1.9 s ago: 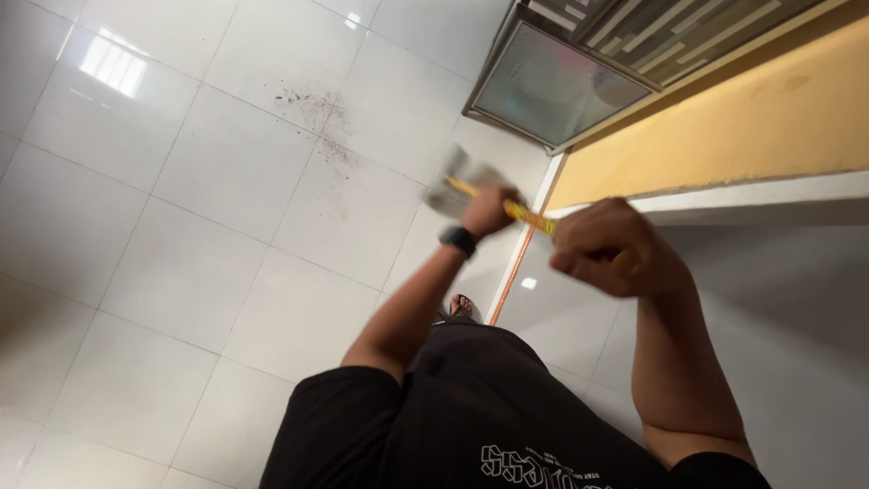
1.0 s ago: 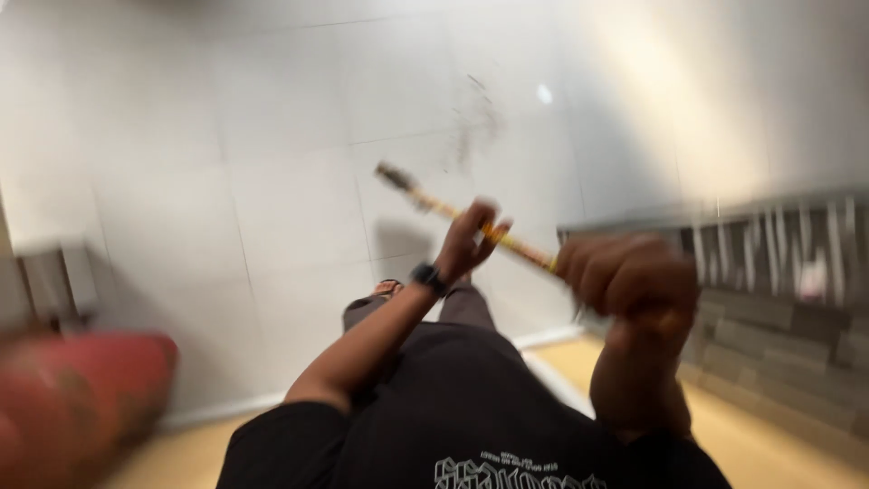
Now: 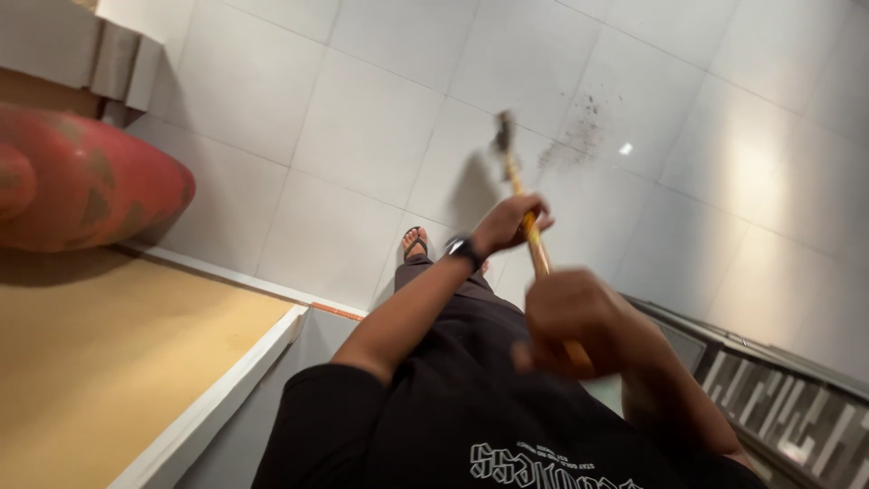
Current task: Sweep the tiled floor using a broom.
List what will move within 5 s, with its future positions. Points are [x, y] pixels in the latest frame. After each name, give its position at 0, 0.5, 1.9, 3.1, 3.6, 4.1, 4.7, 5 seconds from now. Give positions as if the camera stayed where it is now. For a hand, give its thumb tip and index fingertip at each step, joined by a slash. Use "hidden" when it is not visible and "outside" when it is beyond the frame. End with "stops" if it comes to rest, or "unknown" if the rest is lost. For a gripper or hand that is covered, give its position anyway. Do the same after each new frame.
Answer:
broom with yellow-orange handle: [530, 224] [396, 236] [522, 189] [521, 184] [368, 232] [483, 184] [392, 199] [531, 164]
left hand: [552, 222]/[542, 216] [414, 237]/[402, 238] [534, 202]/[524, 201] [537, 196]/[529, 184] [387, 219]/[381, 221] [501, 171]/[498, 184] [397, 199]/[377, 205] [530, 176]/[516, 174]
right hand: [512, 341]/[567, 333] [442, 273]/[470, 278] [467, 282]/[510, 288] [445, 270]/[482, 267] [414, 250]/[425, 247] [425, 264]/[456, 263] [434, 235]/[473, 227] [508, 230]/[549, 241]

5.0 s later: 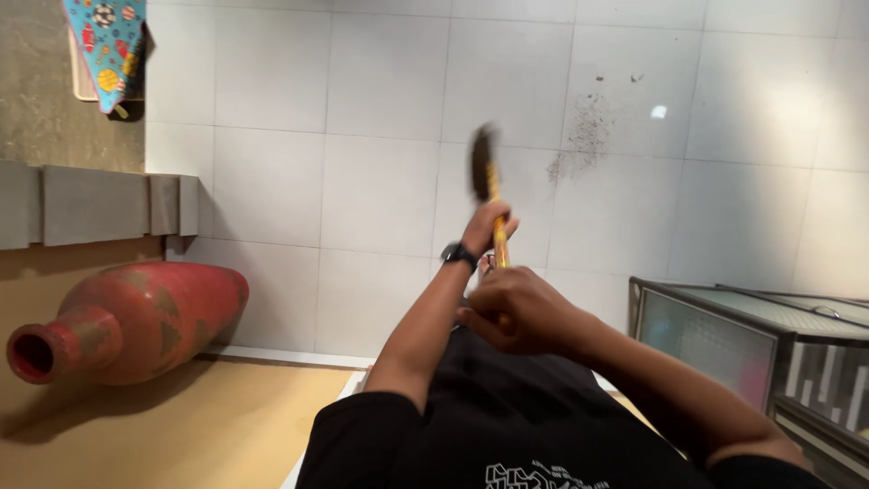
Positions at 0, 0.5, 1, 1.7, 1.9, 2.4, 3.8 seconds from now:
broom with yellow-orange handle: [498, 224] [579, 228] [603, 406] [590, 296] [594, 317] [600, 411] [657, 447]
left hand: [517, 220]/[503, 221] [590, 229]/[556, 229] [560, 412]/[563, 390] [561, 278]/[562, 271] [568, 302]/[566, 289] [545, 386]/[552, 384] [608, 394]/[611, 390]
right hand: [465, 318]/[505, 320] [672, 373]/[697, 373] outside [620, 414]/[611, 420] [610, 466]/[604, 464] [654, 435]/[631, 449] outside

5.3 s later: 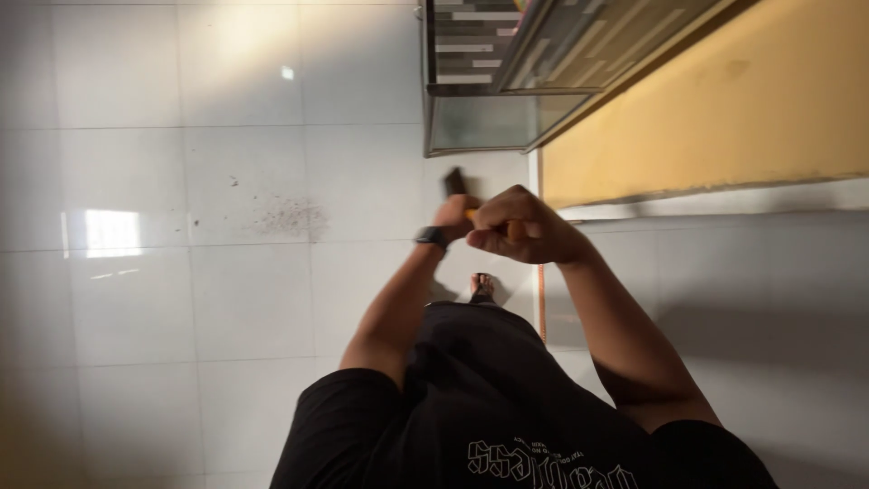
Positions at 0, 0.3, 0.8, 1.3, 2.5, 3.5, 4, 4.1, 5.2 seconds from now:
broom with yellow-orange handle: [468, 211] [431, 204] [513, 218] [406, 209] [239, 391] [237, 287] [321, 391] [304, 353] outside
left hand: [484, 221]/[482, 210] [438, 201]/[433, 205] [522, 220]/[521, 219] [417, 194]/[408, 194] [312, 308]/[302, 313] [279, 224]/[283, 238] [346, 352]/[356, 355] [337, 305]/[343, 315] [284, 420]/[286, 425]
right hand: [470, 243]/[504, 231] [495, 223]/[494, 221] [456, 269]/[493, 268] [475, 251]/[474, 247] outside [287, 389]/[264, 350] [280, 418]/[271, 374] [277, 397]/[262, 357] outside

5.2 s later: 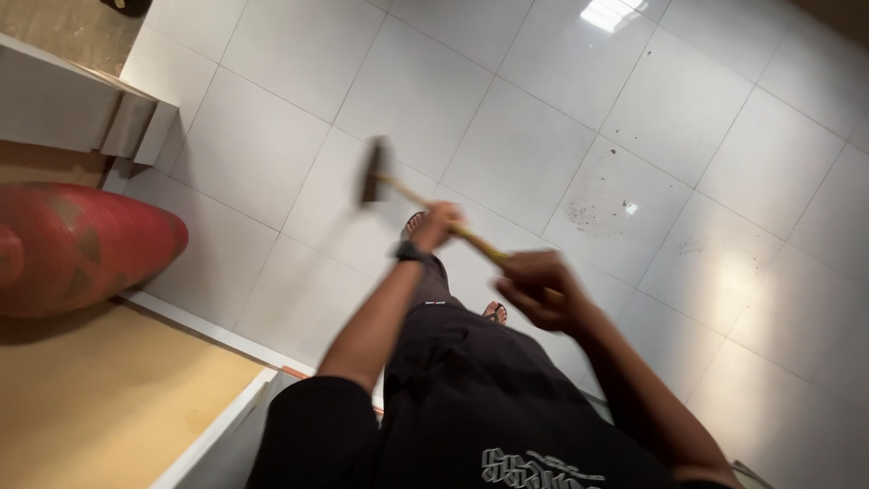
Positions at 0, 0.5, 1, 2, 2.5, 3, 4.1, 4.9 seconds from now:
broom with yellow-orange handle: [452, 227] [464, 173] [394, 166] [368, 143] [493, 151] [339, 130] [385, 152] [374, 175]
left hand: [460, 224]/[455, 225] [505, 192]/[495, 196] [417, 174]/[413, 180] [398, 152]/[383, 158] [528, 162]/[505, 178] [363, 137]/[350, 147] [403, 165]/[390, 165] [397, 186]/[387, 190]
right hand: [496, 283]/[530, 289] [451, 240]/[507, 228] [417, 185]/[446, 181] [404, 163]/[428, 161] [456, 195]/[505, 187] [367, 145]/[393, 151] [415, 174]/[447, 180] [399, 202]/[434, 204]

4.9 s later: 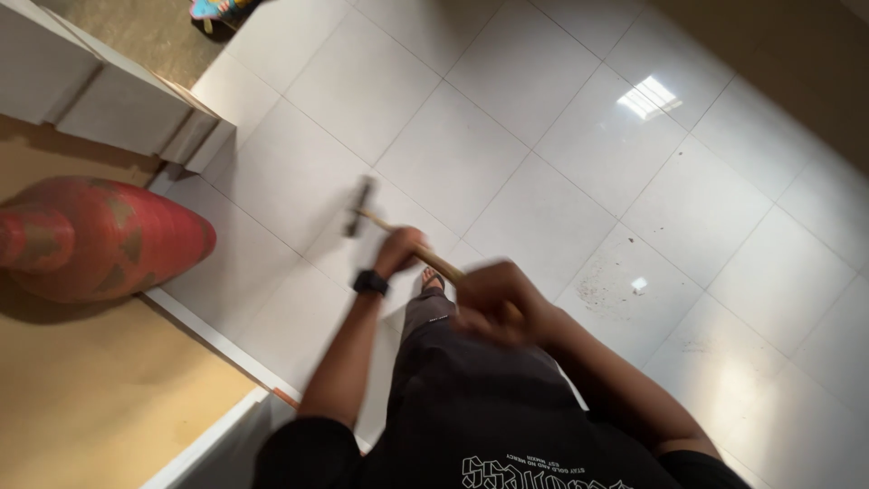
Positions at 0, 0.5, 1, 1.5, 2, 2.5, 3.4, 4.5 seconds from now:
broom with yellow-orange handle: [417, 250] [519, 262] [437, 256] [522, 269] [557, 249] [405, 77] outside outside
left hand: [428, 247]/[419, 249] [527, 265]/[522, 262] [450, 251]/[433, 253] [529, 272]/[521, 271] [570, 254]/[538, 254] [421, 102]/[405, 107] [399, 48]/[382, 55] [446, 4]/[429, 16]
right hand: [452, 317]/[479, 319] [531, 298]/[565, 317] [484, 357]/[515, 347] [517, 326]/[560, 344] [631, 356]/[639, 333] [460, 47]/[464, 82] outside outside

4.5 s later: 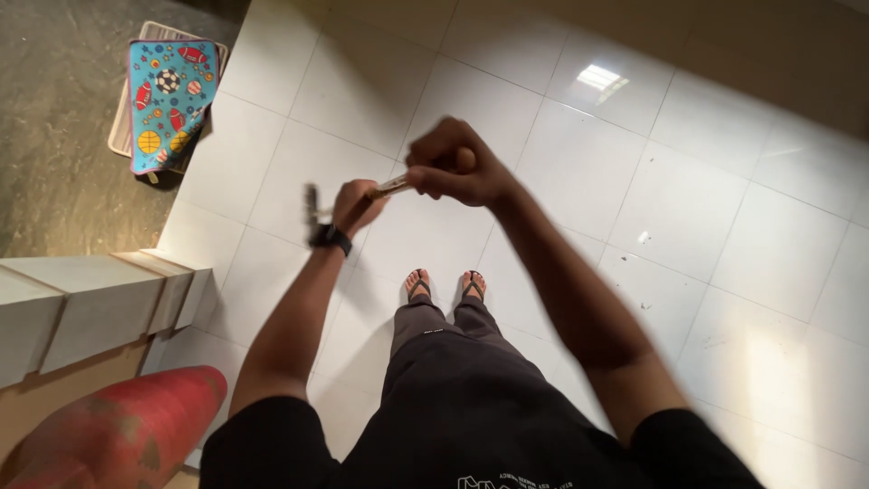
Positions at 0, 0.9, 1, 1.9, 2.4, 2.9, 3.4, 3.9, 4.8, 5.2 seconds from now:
broom with yellow-orange handle: [380, 192] [455, 255] [409, 242] [462, 255] [496, 239] [488, 268] [475, 235] [503, 261] [568, 236] [393, 147]
left hand: [391, 191]/[378, 205] [469, 247]/[451, 253] [415, 235]/[403, 241] [483, 250]/[467, 256] [511, 242]/[496, 239] [509, 265]/[486, 272] [492, 231]/[474, 231] [528, 252]/[508, 261] [574, 244]/[567, 248] [407, 152]/[393, 162]
right hand: [412, 178]/[433, 191] [514, 306]/[526, 307] [467, 264]/[470, 281] [490, 315]/[524, 317] [502, 280]/[537, 293] [498, 352]/[540, 342] [485, 278]/[516, 288] [508, 354]/[547, 341] [531, 280]/[556, 286] [441, 163]/[467, 163]

